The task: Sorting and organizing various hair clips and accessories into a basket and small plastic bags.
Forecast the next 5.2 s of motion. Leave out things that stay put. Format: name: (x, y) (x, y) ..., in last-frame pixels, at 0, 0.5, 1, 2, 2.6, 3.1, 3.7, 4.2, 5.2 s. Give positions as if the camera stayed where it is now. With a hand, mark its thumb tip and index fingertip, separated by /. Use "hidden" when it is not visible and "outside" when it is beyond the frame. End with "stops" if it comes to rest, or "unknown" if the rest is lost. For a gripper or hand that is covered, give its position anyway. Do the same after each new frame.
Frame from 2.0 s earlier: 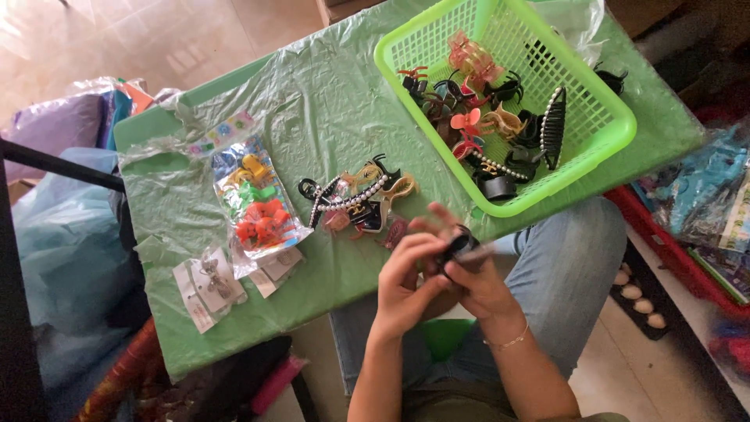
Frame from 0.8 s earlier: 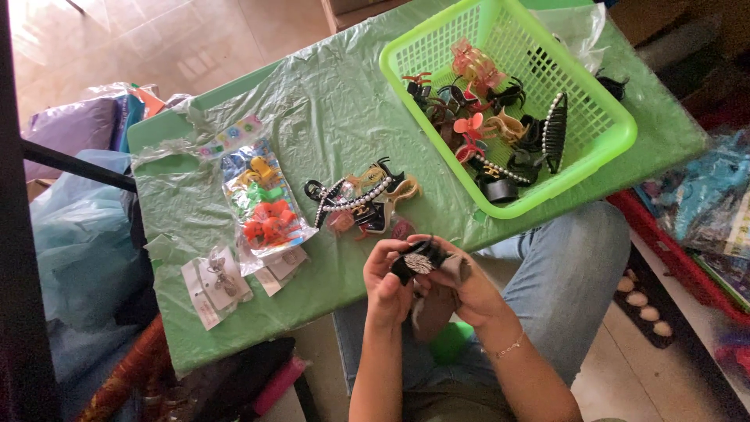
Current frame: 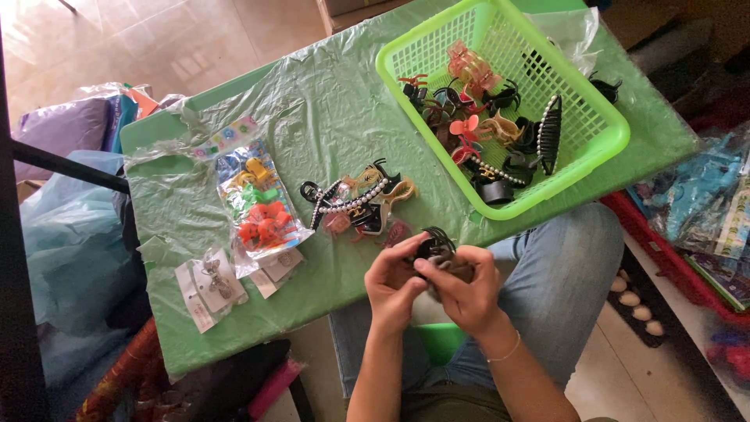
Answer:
black claw clip with round rhinestone ornament: (434, 249) (417, 262) (422, 293) (411, 294) (411, 291) (399, 282) (394, 278) (403, 287) (398, 288)
gray-brown cloth: (451, 275) (453, 287) (447, 286) (440, 294) (436, 294) (425, 298) (415, 294) (433, 294) (417, 303)
left hand: (427, 278)/(415, 246) (399, 274)/(406, 242) (403, 274)/(410, 275) (403, 265)/(396, 241) (412, 263)/(418, 242) (394, 255)/(402, 244) (389, 256)/(397, 247) (394, 263)/(399, 251) (379, 260)/(381, 255)
right hand: (432, 273)/(424, 264) (456, 292)/(460, 255) (447, 274)/(433, 270) (430, 297)/(426, 283) (426, 291)/(430, 279) (436, 290)/(428, 263) (421, 286)/(430, 280) (431, 279)/(446, 264) (413, 297)/(414, 285)

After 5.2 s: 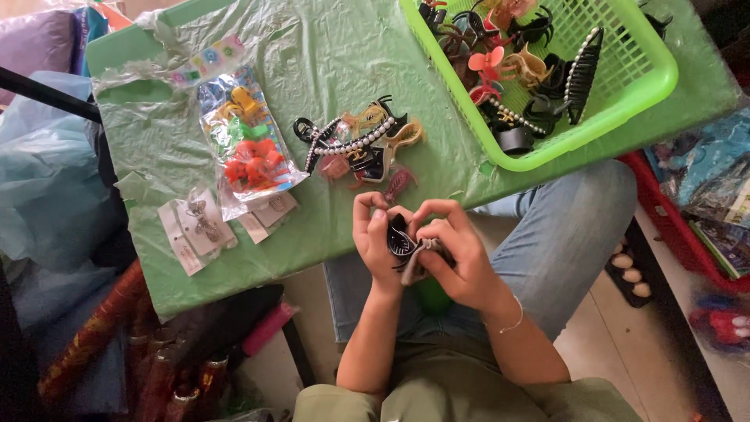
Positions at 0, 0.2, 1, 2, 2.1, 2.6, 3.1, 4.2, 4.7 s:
black claw clip with round rhinestone ornament: (400, 240) (401, 241) (405, 262) (437, 231) (437, 235) (437, 233) (336, 203) (332, 186) (332, 186)
gray-brown cloth: (422, 258) (421, 255) (435, 246) (507, 230) (497, 236) (463, 241) (475, 236) (543, 223) (531, 232)
plain black claw clip: (514, 141) (514, 141) (514, 141) (514, 141) (514, 141) (514, 141) (514, 141) (535, 147) (533, 146)
left hand: (380, 209)/(383, 204) (384, 212)/(387, 207) (403, 231)/(402, 195) (441, 256)/(425, 182) (434, 259)/(433, 208) (421, 238)/(436, 211) (346, 211)/(321, 193) (522, 143)/(543, 135) (540, 145)/(535, 124)
right hand: (418, 252)/(419, 239) (422, 249)/(420, 242) (423, 250)/(426, 217) (516, 199)/(513, 198) (502, 212)/(501, 203) (471, 208)/(456, 224) (524, 183)/(503, 209) (594, 199)/(568, 212) (592, 199)/(566, 212)

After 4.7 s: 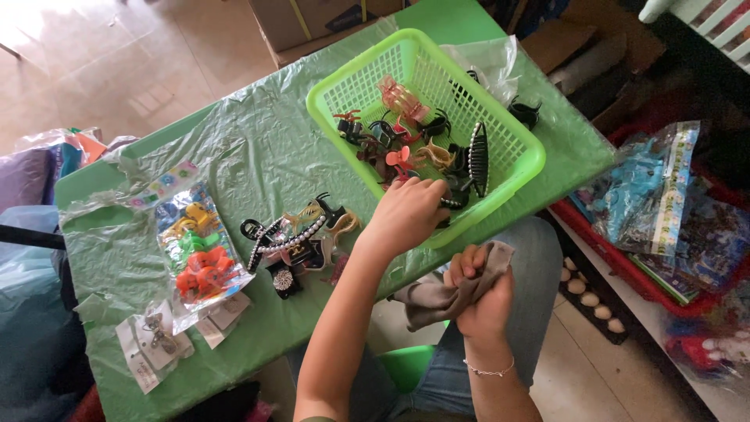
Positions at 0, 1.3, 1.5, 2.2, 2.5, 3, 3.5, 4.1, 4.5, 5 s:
gray-brown cloth: (455, 290) (423, 296) (416, 298) (384, 316) (408, 296) (402, 306) (409, 299) (411, 298) (399, 302) (391, 306)
plain black claw clip: (442, 216) (353, 294) (342, 296) (349, 303) (368, 309) (364, 294) (392, 297) (391, 300) (380, 295) (395, 291)
left hand: (446, 214)/(438, 198) (330, 297)/(360, 265) (327, 311)/(359, 260) (324, 291)/(337, 253) (360, 305)/(375, 282) (381, 325)/(353, 298) (408, 335)/(387, 297) (400, 332)/(392, 303) (393, 322)/(377, 299) (402, 326)/(385, 300)
right hand: (497, 253)/(479, 267) (435, 268)/(428, 273) (425, 267)/(418, 268) (378, 299)/(374, 291) (406, 284)/(397, 282) (396, 297)/(400, 260) (395, 301)/(393, 270) (383, 314)/(394, 278) (396, 294)/(384, 265) (381, 306)/(392, 272)

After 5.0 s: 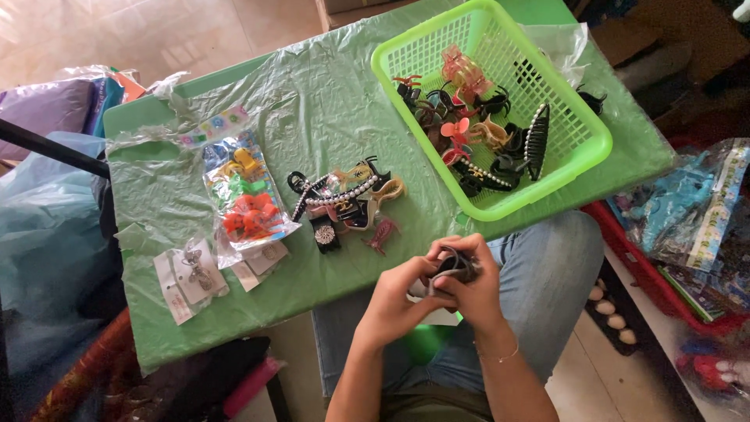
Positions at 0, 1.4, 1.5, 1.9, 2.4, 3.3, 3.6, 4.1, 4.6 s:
gray-brown cloth: (443, 281) (442, 284) (446, 285) (440, 288) (446, 279) (458, 256) (468, 257) (475, 268) (466, 267)
plain black claw clip: (454, 266) (446, 261) (448, 256) (456, 262) (441, 252) (445, 255) (448, 264) (455, 271) (449, 264)
left hand: (450, 303)/(437, 275) (422, 261)/(436, 248) (437, 268)/(443, 245) (432, 258)/(434, 269) (429, 262)/(428, 263) (446, 272)/(440, 246) (454, 278)/(444, 244) (461, 291)/(452, 258) (445, 278)/(445, 252)
right hand: (434, 280)/(446, 249) (448, 253)/(444, 233) (452, 250)/(453, 230) (430, 267)/(442, 231) (446, 252)/(439, 221) (443, 252)/(443, 240) (465, 248)/(446, 231) (467, 266)/(461, 252) (469, 260)/(457, 236)

